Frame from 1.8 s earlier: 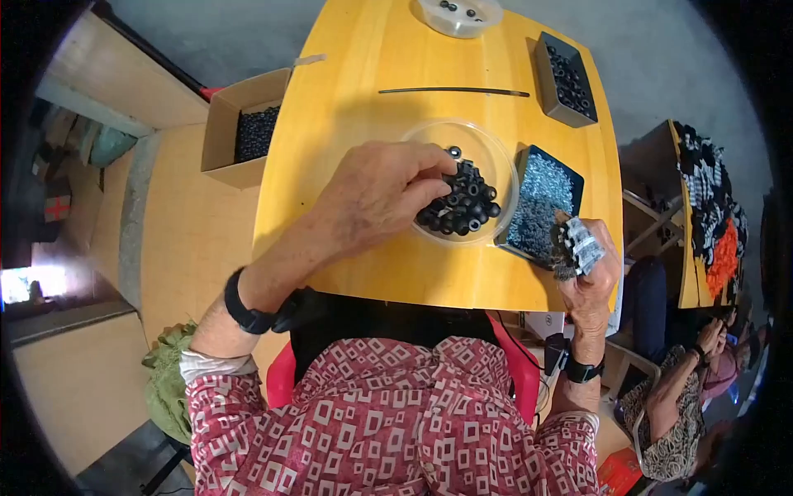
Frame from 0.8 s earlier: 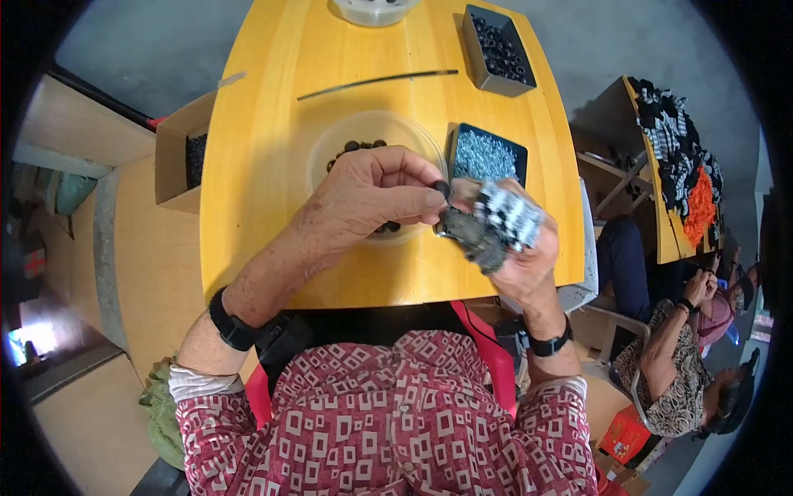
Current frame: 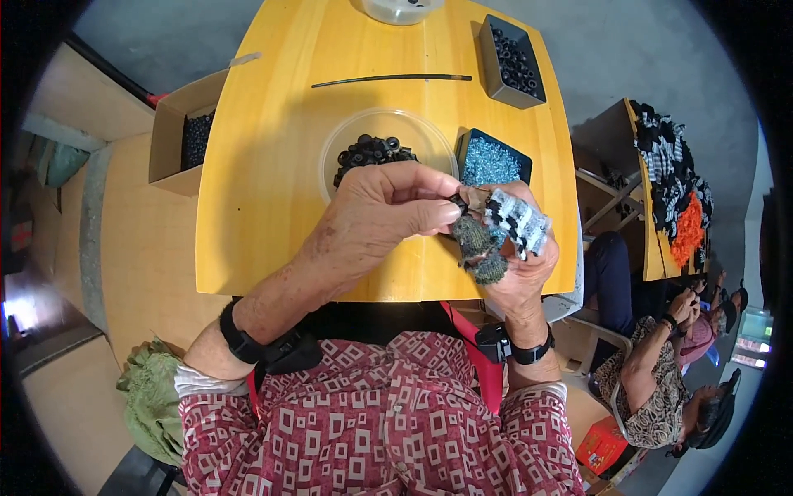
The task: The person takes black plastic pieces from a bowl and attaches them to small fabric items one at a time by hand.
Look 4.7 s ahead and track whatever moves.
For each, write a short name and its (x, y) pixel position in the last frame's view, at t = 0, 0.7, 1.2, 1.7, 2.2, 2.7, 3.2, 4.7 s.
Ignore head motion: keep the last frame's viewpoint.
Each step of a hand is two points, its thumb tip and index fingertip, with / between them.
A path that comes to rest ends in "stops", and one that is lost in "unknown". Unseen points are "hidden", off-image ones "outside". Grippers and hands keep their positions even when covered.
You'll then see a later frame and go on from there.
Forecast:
round black plastic cap: (457, 203) (450, 210) (432, 222) (427, 225) (425, 226) (422, 227) (421, 227) (432, 231)
left hand: (454, 212)/(459, 193) (442, 213)/(447, 206) (418, 222)/(427, 201) (416, 231)/(425, 204) (412, 221)/(424, 211) (412, 221)/(421, 213) (409, 220)/(420, 213) (419, 223)/(430, 216)
right hand: (454, 243)/(476, 208) (454, 245)/(467, 220) (536, 195)/(534, 184) (492, 204)/(486, 184) (513, 206)/(505, 188) (501, 204)/(498, 190) (495, 207)/(495, 200) (491, 223)/(492, 205)

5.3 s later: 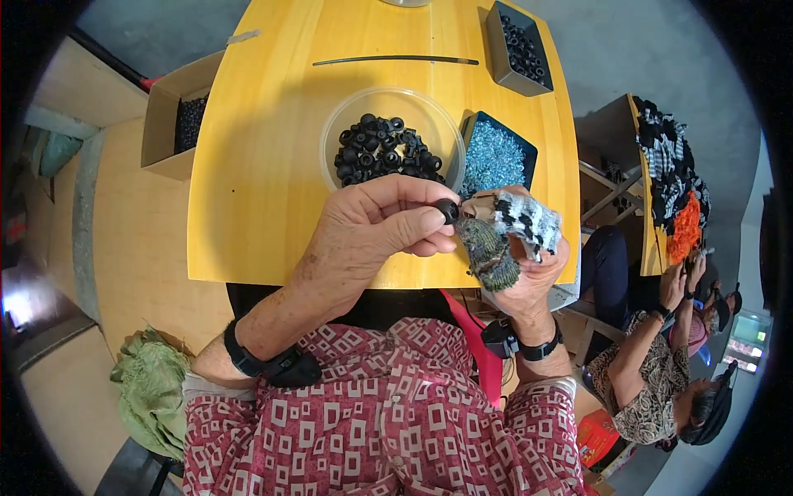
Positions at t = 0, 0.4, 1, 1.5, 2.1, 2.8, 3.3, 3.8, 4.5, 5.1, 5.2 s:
round black plastic cap: (446, 211) (440, 212) (437, 201) (436, 202) (440, 199) (439, 196) (426, 201) (353, 146) (357, 147) (355, 146) (358, 152)
left hand: (436, 210)/(447, 196) (431, 219)/(436, 196) (423, 202)/(428, 186) (417, 201)/(423, 186) (424, 199)/(437, 179) (421, 193)/(433, 181) (417, 208)/(432, 190) (330, 146)/(353, 129) (336, 146)/(359, 132) (336, 145)/(358, 132) (340, 151)/(359, 139)
right hand: (460, 245)/(475, 203) (452, 243)/(468, 214) (450, 247)/(461, 222) (443, 252)/(455, 220) (462, 219)/(478, 187) (439, 231)/(462, 201) (453, 242)/(475, 204) (459, 165)/(449, 155) (435, 180)/(433, 168) (427, 167)/(410, 154) (433, 167)/(412, 149)

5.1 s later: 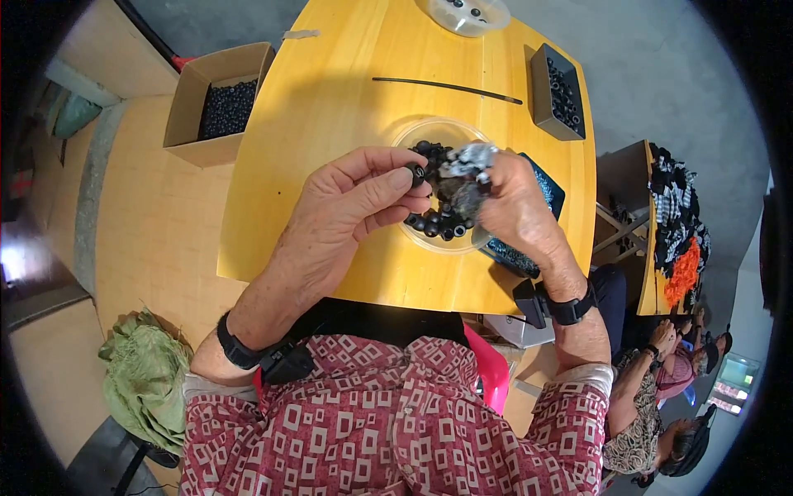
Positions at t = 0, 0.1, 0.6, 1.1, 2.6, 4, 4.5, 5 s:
round black plastic cap: (414, 174) (415, 180) (462, 200) (486, 216) (494, 230) (492, 238) stops
small black plastic insert: hidden hidden (480, 201) (504, 221) (517, 238) (507, 240) stops
left hand: (398, 170)/(417, 160) (400, 177)/(415, 167) (448, 199)/(459, 182) (475, 216)/(487, 200) (486, 232)/(498, 215) (486, 244)/(496, 223) (484, 246)/(494, 220) (478, 249)/(490, 230)
right hand: (466, 200)/(452, 185) (472, 201)/(457, 182) (482, 225)/(493, 198) (499, 246)/(516, 219) (510, 256)/(528, 232) (507, 261)/(518, 238) stops

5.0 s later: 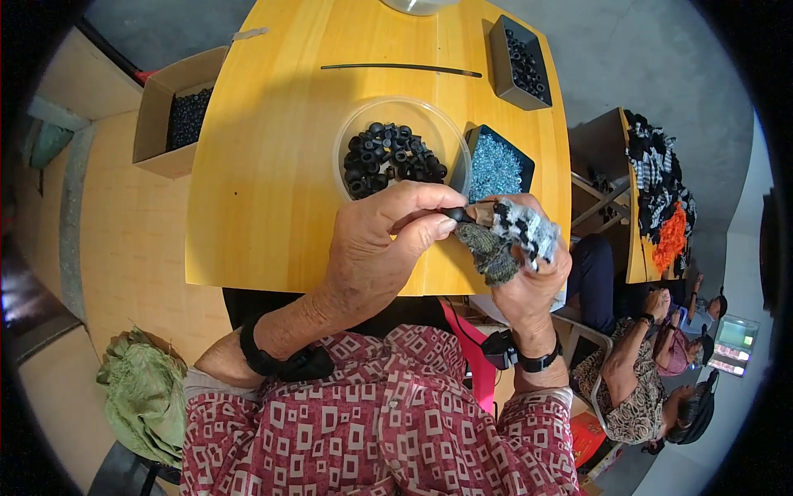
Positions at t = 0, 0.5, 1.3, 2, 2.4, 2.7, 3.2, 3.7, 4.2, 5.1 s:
round black plastic cap: (455, 216) (457, 219) (447, 218) (437, 215) (438, 202) (440, 202) (447, 216) (444, 216) (452, 230) (445, 206)
small black plastic insert: (467, 218) (468, 222) hidden hidden hidden (455, 206) hidden hidden hidden (461, 208)
left hand: (442, 226)/(452, 204) (445, 230)/(457, 203) (435, 224)/(444, 207) (429, 225)/(436, 207) (425, 214)/(433, 197) (433, 212)/(437, 190) (433, 224)/(444, 206) (431, 224)/(441, 206) (442, 238)/(448, 218) (441, 220)/(448, 206)
right hand: (471, 237)/(480, 214) (475, 247)/(478, 229) (475, 246)/(471, 229) (471, 251)/(461, 225) (472, 244)/(462, 219) (472, 235)/(466, 208) (479, 256)/(478, 228) (479, 261)/(489, 242) (489, 256)/(484, 239) (478, 230)/(472, 210)

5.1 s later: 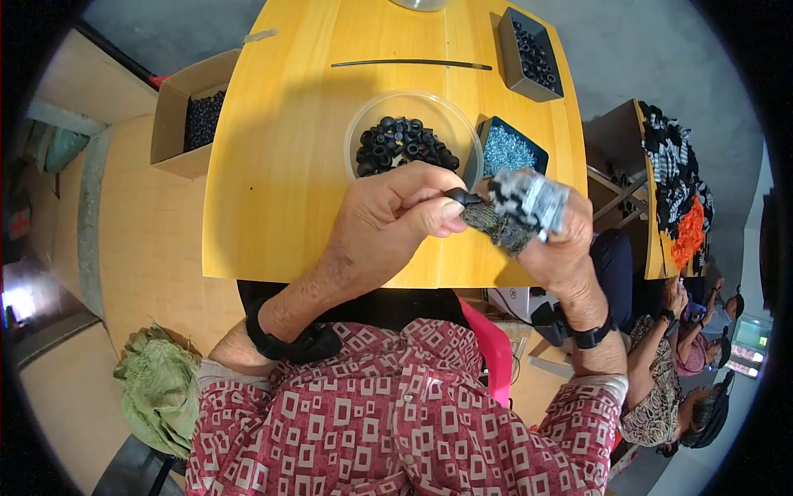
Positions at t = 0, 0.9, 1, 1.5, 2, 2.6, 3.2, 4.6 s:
round black plastic cap: (457, 197) (463, 205) (462, 204) (458, 196) (456, 201) (446, 194) (445, 194) (486, 246)
left hand: (453, 211)/(461, 197) (452, 211)/(460, 192) (453, 213)/(460, 192) (448, 206)/(454, 186) (448, 213)/(453, 194) (439, 204)/(447, 183) (436, 200)/(445, 182) (483, 260)/(492, 239)
right hand: (492, 222)/(485, 201) (496, 241)/(488, 216) (499, 239)/(487, 215) (495, 222)/(489, 197) (492, 229)/(482, 207) (471, 226)/(473, 209) (457, 229)/(465, 206) (487, 271)/(511, 253)

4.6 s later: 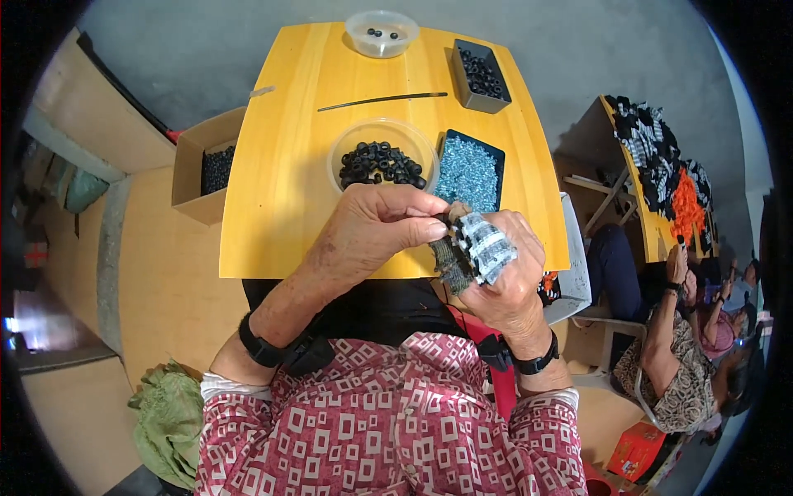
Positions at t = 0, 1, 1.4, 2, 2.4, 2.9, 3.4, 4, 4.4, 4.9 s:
round black plastic cap: (442, 221) (478, 266) (487, 269) (496, 275) (496, 270) (488, 271) (484, 273) (486, 273) (483, 252) (474, 252)
left hand: (439, 230)/(446, 215) (466, 265)/(474, 257) (481, 282)/(491, 260) (489, 285)/(500, 264) (487, 280)/(494, 262) (481, 276)/(487, 267) (475, 263)/(482, 259) (479, 277)/(485, 273) (476, 263)/(483, 260) (467, 260)/(476, 252)
right hand: (453, 248)/(462, 220) (481, 285)/(491, 262) (497, 284)/(510, 262) (501, 285)/(520, 268) (487, 288)/(514, 264) (485, 295)/(503, 271) (480, 286)/(497, 253) (488, 289)/(499, 265) (484, 290)/(499, 273) (472, 274)/(486, 251)

